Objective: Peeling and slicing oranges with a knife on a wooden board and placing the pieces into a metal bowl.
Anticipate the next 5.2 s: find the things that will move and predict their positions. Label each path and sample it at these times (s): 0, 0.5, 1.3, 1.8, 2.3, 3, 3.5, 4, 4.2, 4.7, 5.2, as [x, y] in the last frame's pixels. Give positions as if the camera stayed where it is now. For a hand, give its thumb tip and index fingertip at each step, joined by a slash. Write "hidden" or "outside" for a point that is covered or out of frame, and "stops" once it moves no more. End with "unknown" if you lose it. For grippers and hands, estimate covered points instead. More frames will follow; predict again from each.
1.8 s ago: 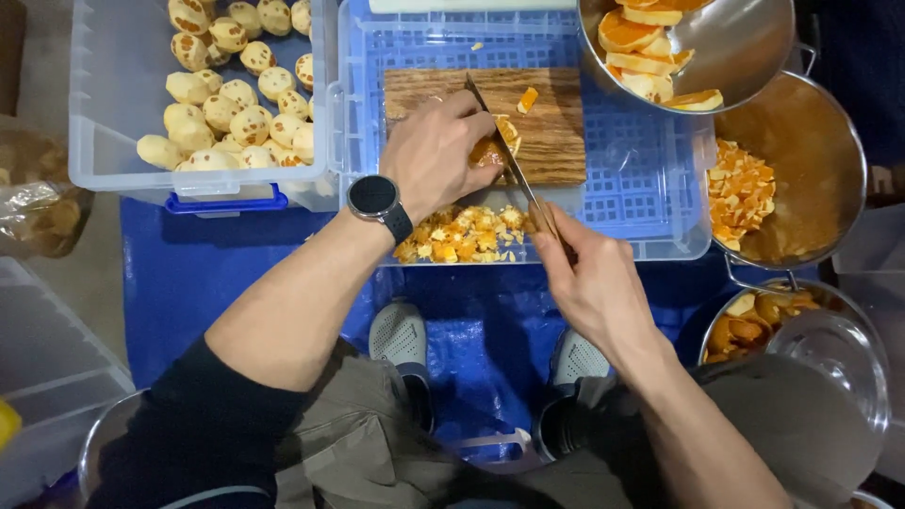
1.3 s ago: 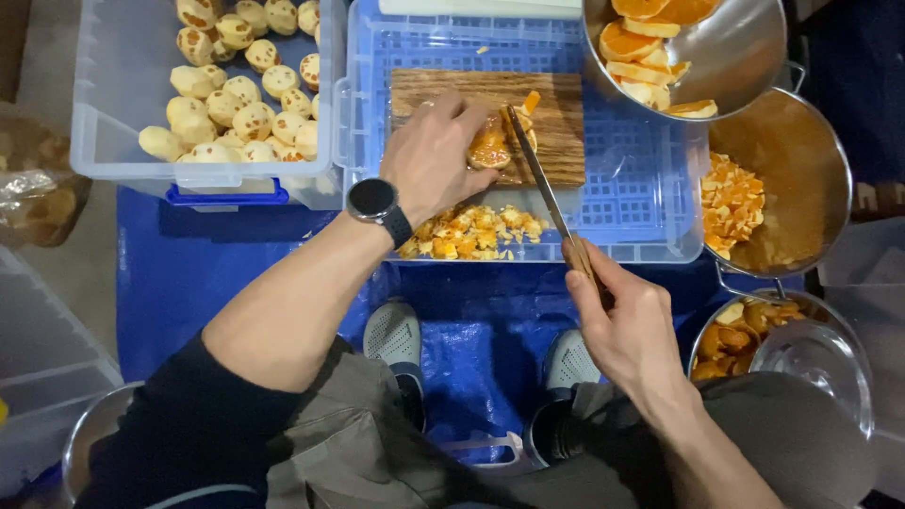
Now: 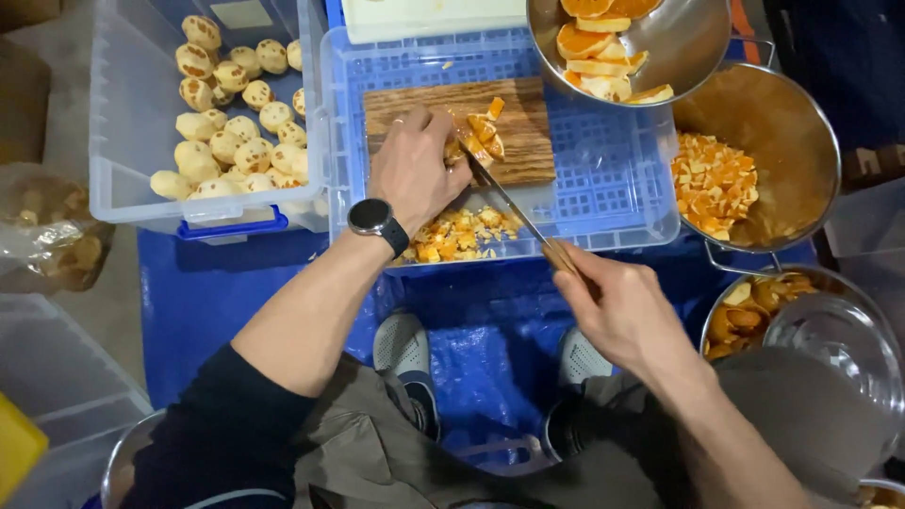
wooden-handled knife: [532, 229] [565, 194] [547, 247] [543, 246] [540, 251] [552, 253] [563, 237] [567, 239] [573, 248] [578, 253] [617, 234]
orange slice: [474, 139] [481, 130] [476, 128] [476, 128] [476, 128] [476, 128] [476, 128] [484, 129] [485, 129] stops
left hand: [458, 160]/[444, 146] [446, 135]/[456, 113] [439, 141]/[433, 115] [427, 146]/[419, 145] [435, 189]/[429, 198] [422, 190]/[411, 210] [459, 180]/[403, 195] [423, 167]/[483, 154] [431, 158]/[474, 169] [441, 155]/[485, 159] [484, 156]/[471, 115]
right hand: [555, 274]/[553, 243] [580, 240]/[580, 215] [584, 294]/[576, 264] [582, 296]/[574, 267] [588, 295]/[564, 278] [592, 302]/[586, 263] [595, 283]/[588, 249] [606, 285]/[600, 252] [606, 287]/[599, 254] [620, 301]/[615, 258] [653, 282]/[651, 251]

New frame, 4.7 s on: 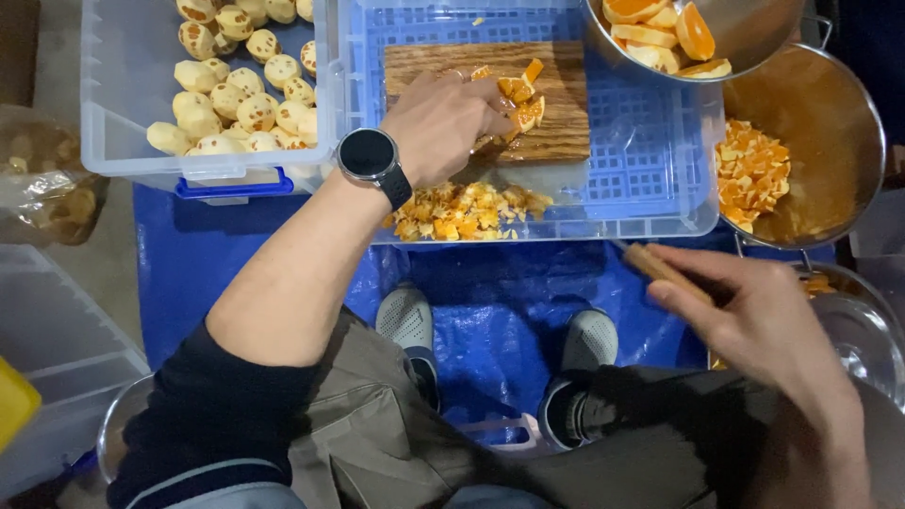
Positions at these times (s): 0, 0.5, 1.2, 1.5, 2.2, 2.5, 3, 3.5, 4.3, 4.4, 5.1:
wooden-handled knife: [611, 240] [657, 222] [586, 181] [562, 200] [751, 149] outside outside [895, 201] [589, 186] [561, 197] [524, 158]
orange slice: [518, 102] [523, 100] [543, 93] [532, 78] hidden hidden hidden hidden hidden hidden hidden
orange slice: [694, 31] [694, 31] [694, 31] [694, 31] [694, 31] [694, 31] [694, 31] [615, 68] [485, 128] [485, 128] [493, 121]
left hand: [466, 124]/[514, 131] [514, 128]/[505, 81] [559, 79]/[546, 48] [534, 75]/[552, 60] outside [869, 70]/[866, 67] [813, 58]/[825, 47] [673, 32]/[687, 13] [470, 158]/[482, 128] [474, 160]/[478, 133] [477, 150]/[485, 135]
right hand: [654, 295]/[651, 248] [694, 278]/[692, 243] [606, 221]/[585, 209] [575, 233]/[549, 226] [756, 200]/[710, 170] outside/[884, 234] outside/[879, 240] [897, 239]/[863, 232] [616, 248]/[614, 205] [594, 250]/[584, 217] [541, 196]/[537, 174]

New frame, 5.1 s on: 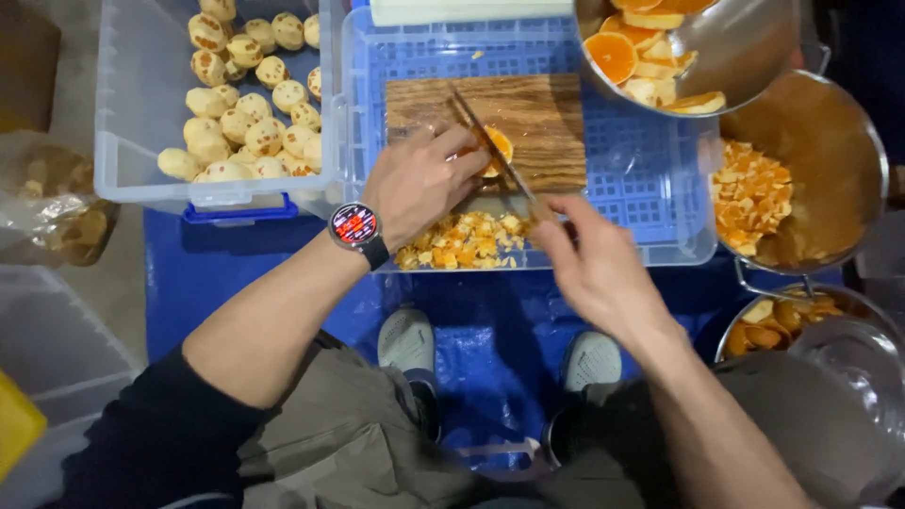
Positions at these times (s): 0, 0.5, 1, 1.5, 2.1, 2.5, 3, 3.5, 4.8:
wooden-handled knife: [520, 187] [579, 266] [540, 242] [530, 239] [640, 245] [631, 246] [634, 244] [586, 225] [544, 211]
orange slice: [491, 150] [496, 164] [502, 169] [503, 169] [521, 183] [529, 167] [492, 172] [515, 157] [514, 155]
left hand: [476, 177]/[483, 163] [480, 163]/[466, 169] [476, 178]/[475, 173] [476, 180]/[472, 174] [554, 209]/[525, 150] [550, 180]/[528, 147] [454, 172]/[521, 154] [526, 202]/[516, 132] [506, 176]/[505, 156]
right hand: [537, 225]/[534, 202] [609, 317]/[594, 293] [560, 287]/[558, 259] [545, 282]/[541, 255] [666, 303]/[651, 273] [655, 300]/[643, 272] [657, 296]/[650, 262] [601, 271]/[601, 240] [552, 264]/[554, 235]

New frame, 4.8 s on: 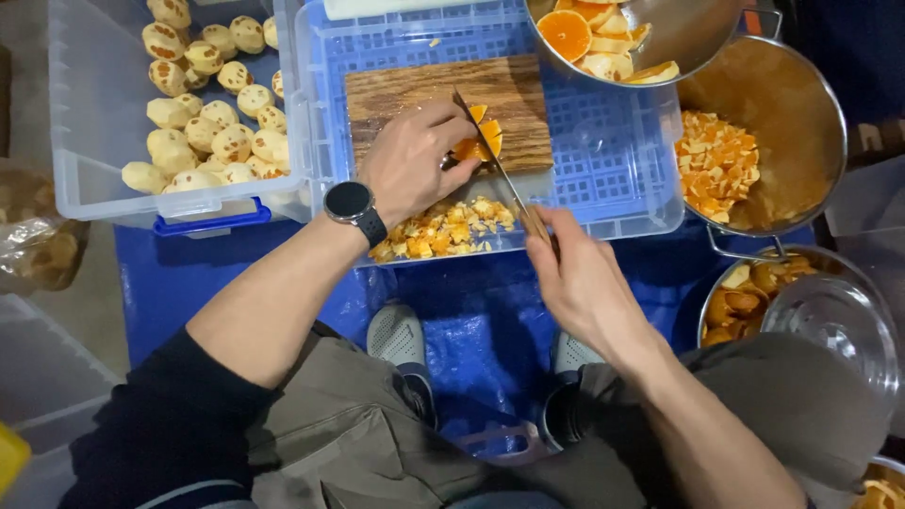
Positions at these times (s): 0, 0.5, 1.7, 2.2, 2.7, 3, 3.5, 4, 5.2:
wooden-handled knife: [513, 191] [520, 198] [519, 193] [575, 198] [532, 206] [507, 189] [529, 193] [530, 198] [470, 183]
orange slice: [479, 137] [483, 136] [485, 126] [501, 123] stops
orange slice: [563, 35] [563, 35] [563, 35] [563, 35] [571, 26] [575, 20] hidden hidden [428, 137]
left hand: [476, 159]/[473, 140] [471, 165]/[456, 139] [460, 152]/[457, 133] [541, 42]/[546, 37] [594, 29]/outside [548, 21]/outside [527, 7]/outside [518, 15]/outside [428, 129]/[394, 132]
right hand: [524, 242]/[526, 215] [544, 253]/[540, 222] [536, 240]/[534, 212] [596, 249]/[587, 218] [562, 252]/[548, 224] [537, 237]/[525, 221] [553, 237]/[540, 217] [560, 241]/[549, 219] [494, 223]/[487, 207]

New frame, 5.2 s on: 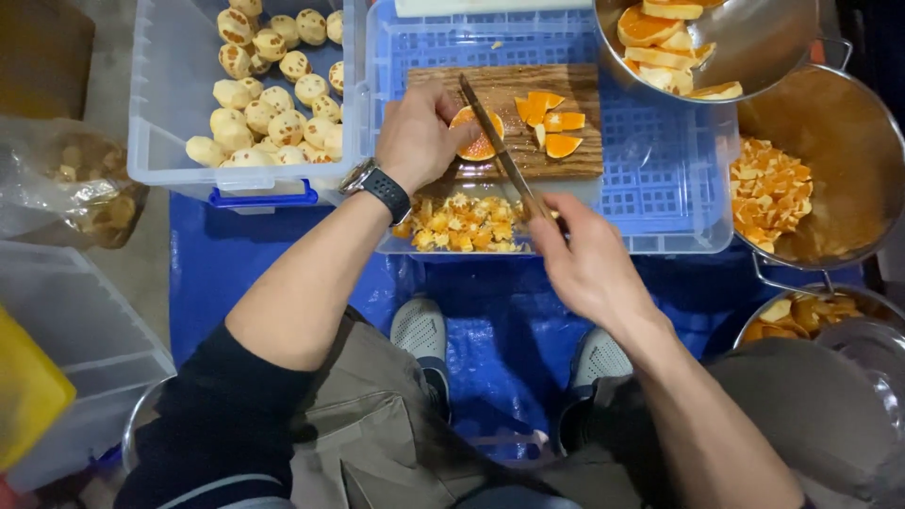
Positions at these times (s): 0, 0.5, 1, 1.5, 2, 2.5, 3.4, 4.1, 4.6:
wooden-handled knife: [516, 178] [548, 240] [507, 202] [524, 229] [584, 225] [560, 204] [525, 177] [531, 212] [512, 189]
orange slice: [477, 133] [478, 133] [479, 134] [483, 138] [483, 147] [504, 141] stops
left hand: [478, 124]/[446, 124] [475, 126]/[445, 131] [449, 126]/[445, 132] [459, 131]/[447, 132] [445, 135]/[501, 123] [505, 170]/[479, 146] [503, 166]/[497, 148] [489, 174]/[483, 146] [490, 167]/[480, 158]
right hand: [537, 219]/[530, 204] [575, 296]/[565, 281] [523, 252]/[521, 236] [548, 286]/[546, 267] [610, 284]/[600, 265] [577, 258]/[577, 231] [538, 223]/[538, 206] [548, 272]/[549, 245] [515, 238]/[519, 216]

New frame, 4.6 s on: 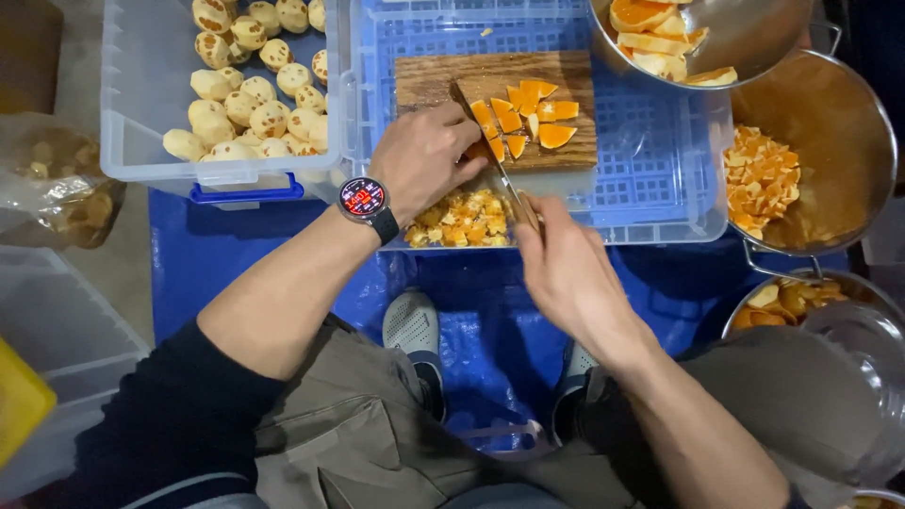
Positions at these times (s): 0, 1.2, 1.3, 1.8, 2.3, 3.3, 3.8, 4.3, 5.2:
wooden-handled knife: [506, 181] [603, 181] [603, 179] [576, 199] [561, 182] outside [867, 177] [608, 221] outside
orange slice: [547, 113] [558, 108] [554, 102] [550, 91] [524, 74] hidden hidden hidden hidden
orange slice: [495, 130] [543, 111] [543, 105] [548, 95] [524, 76] hidden hidden hidden hidden
left hand: [483, 158]/[472, 149] [567, 97]/[549, 68] [568, 94]/[546, 66] [564, 82]/[566, 64] [539, 69]/[551, 43] [859, 99]/[871, 96] outside [517, 159]/[513, 113] [863, 118]/[864, 123]
right hand: [510, 231]/[514, 208] [611, 229]/[609, 203] [610, 226]/[597, 209] [580, 226]/[560, 218] [568, 216]/[543, 204] outside [867, 222]/[831, 188] [631, 257]/[610, 238] outside

